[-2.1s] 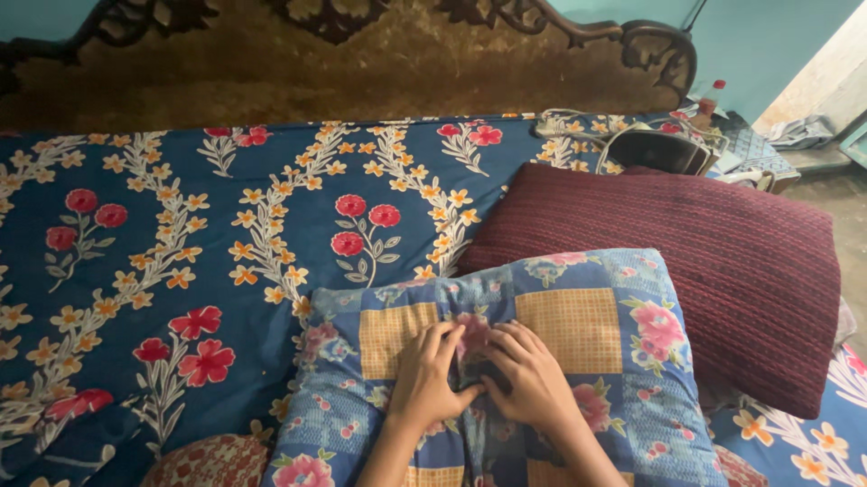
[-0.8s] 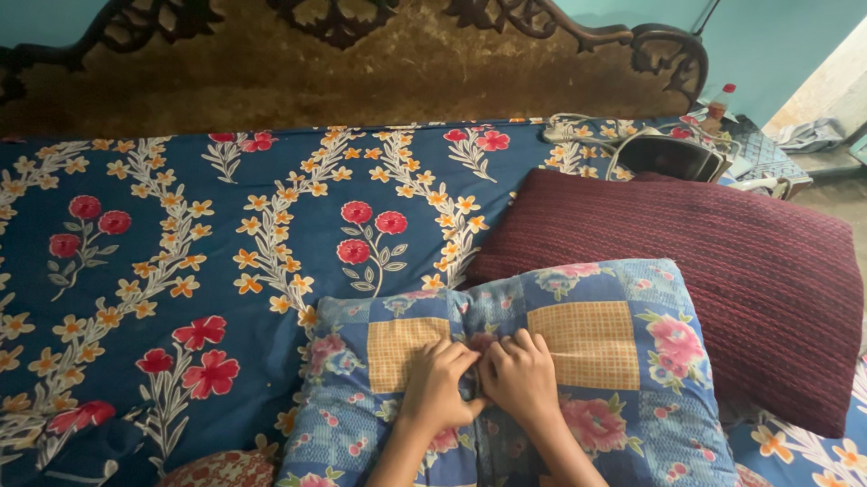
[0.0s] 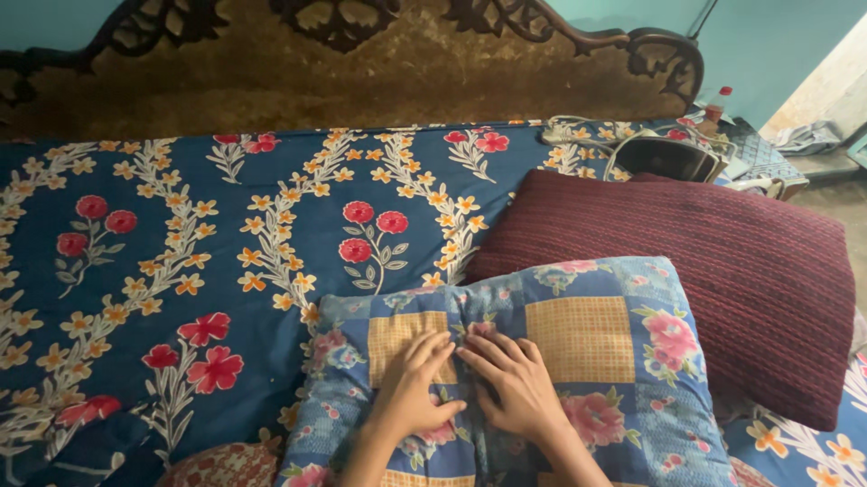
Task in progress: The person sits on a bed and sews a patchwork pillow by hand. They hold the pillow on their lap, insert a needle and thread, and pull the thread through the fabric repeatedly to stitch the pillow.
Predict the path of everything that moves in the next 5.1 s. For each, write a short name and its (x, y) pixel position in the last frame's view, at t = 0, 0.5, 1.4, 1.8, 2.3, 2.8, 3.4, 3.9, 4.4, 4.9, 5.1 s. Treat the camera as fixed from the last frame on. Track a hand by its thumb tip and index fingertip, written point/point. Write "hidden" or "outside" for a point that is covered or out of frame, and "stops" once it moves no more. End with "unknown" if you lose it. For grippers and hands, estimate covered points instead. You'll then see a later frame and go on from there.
left hand: (459, 404)/(452, 344) (458, 400)/(448, 340) (449, 394)/(448, 363) (448, 389)/(446, 359) (441, 396)/(425, 352) (429, 404)/(425, 359) (427, 405)/(417, 381) (401, 409)/(394, 360) (406, 412)/(399, 371) (406, 402)/(402, 376) (408, 400)/(402, 377)
right hand: (480, 389)/(463, 346) (468, 404)/(469, 338) (468, 393)/(457, 359) (461, 393)/(456, 355) (461, 395)/(450, 356) (459, 399)/(443, 353) (455, 392)/(446, 375) (447, 398)/(442, 370) (414, 417)/(423, 354) (413, 406)/(419, 365) (413, 408)/(417, 364)

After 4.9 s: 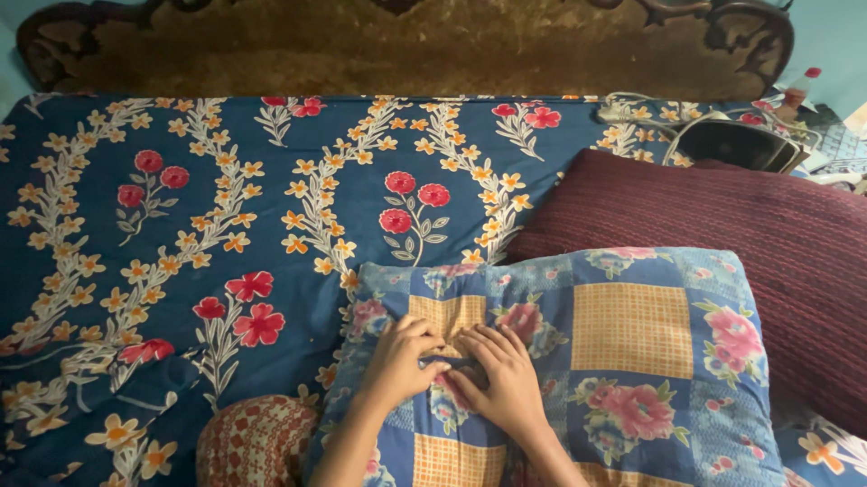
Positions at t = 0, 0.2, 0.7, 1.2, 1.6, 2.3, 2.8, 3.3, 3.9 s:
left hand: (445, 369)/(443, 345) (448, 368)/(443, 345) (432, 345)/(436, 335) (445, 388)/(423, 314) (414, 362)/(421, 319) (422, 367)/(394, 301) (403, 342)/(377, 307) (415, 348)/(414, 316) (421, 370)/(421, 328)
right hand: (454, 374)/(462, 335) (454, 375)/(461, 333) (457, 371)/(457, 339) (477, 365)/(470, 337) (457, 363)/(448, 331) (430, 308)/(437, 278) (450, 298)/(452, 287) (435, 313)/(443, 282) (440, 385)/(442, 326)

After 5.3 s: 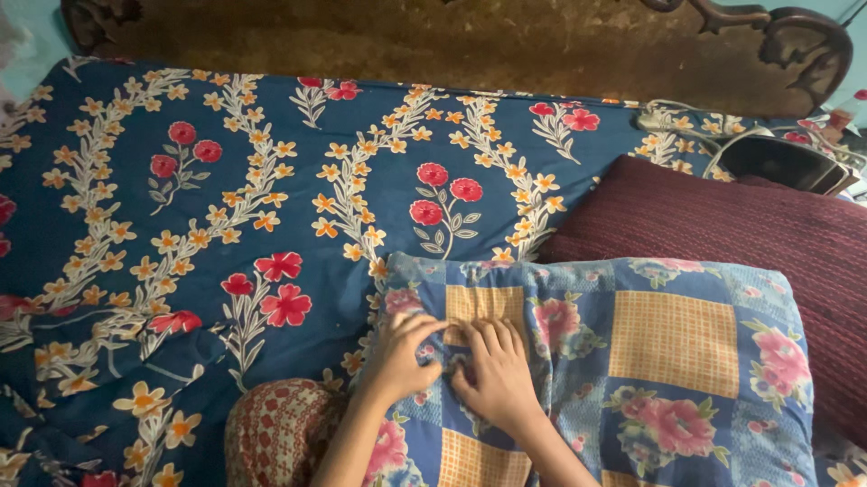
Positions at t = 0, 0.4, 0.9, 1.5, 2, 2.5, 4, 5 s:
left hand: (435, 358)/(443, 321) (426, 352)/(419, 319) (416, 365)/(408, 308) (417, 361)/(408, 315) (400, 354)/(390, 312) (402, 355)/(396, 318) (393, 348)/(390, 317) (425, 347)/(414, 325)
right hand: (457, 368)/(466, 322) (433, 364)/(440, 317) (422, 362)/(441, 312) (426, 355)/(439, 312) (428, 354)/(441, 312) (431, 355)/(442, 314) (433, 354)/(445, 314) (437, 358)/(442, 318)

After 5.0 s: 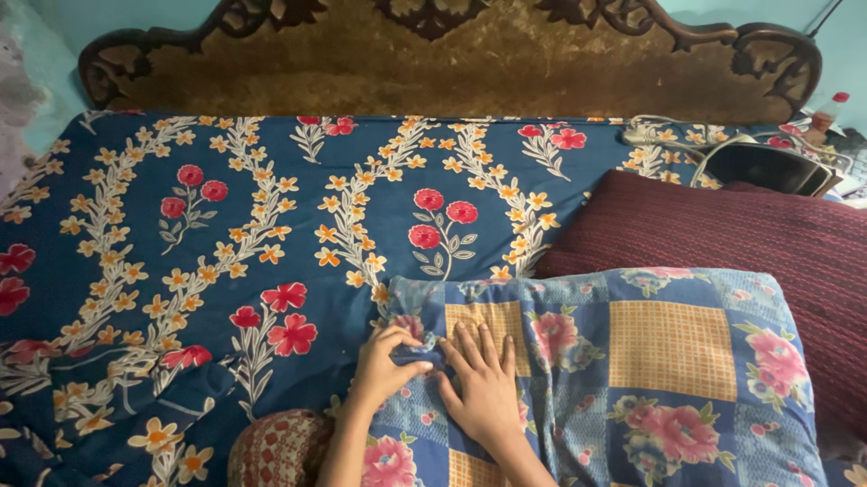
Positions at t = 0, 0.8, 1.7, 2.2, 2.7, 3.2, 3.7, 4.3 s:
left hand: (429, 367)/(416, 345) (439, 376)/(419, 330) (435, 370)/(422, 348) (443, 379)/(451, 338) (452, 382)/(459, 348) (460, 363)/(457, 345) (468, 379)/(478, 346) (482, 383)/(487, 360)
right hand: (440, 377)/(443, 337) (455, 376)/(449, 346) (453, 379)/(463, 335) (457, 378)/(469, 335) (464, 396)/(467, 355) (467, 382)/(472, 349) (500, 396)/(492, 351) (502, 390)/(505, 342)

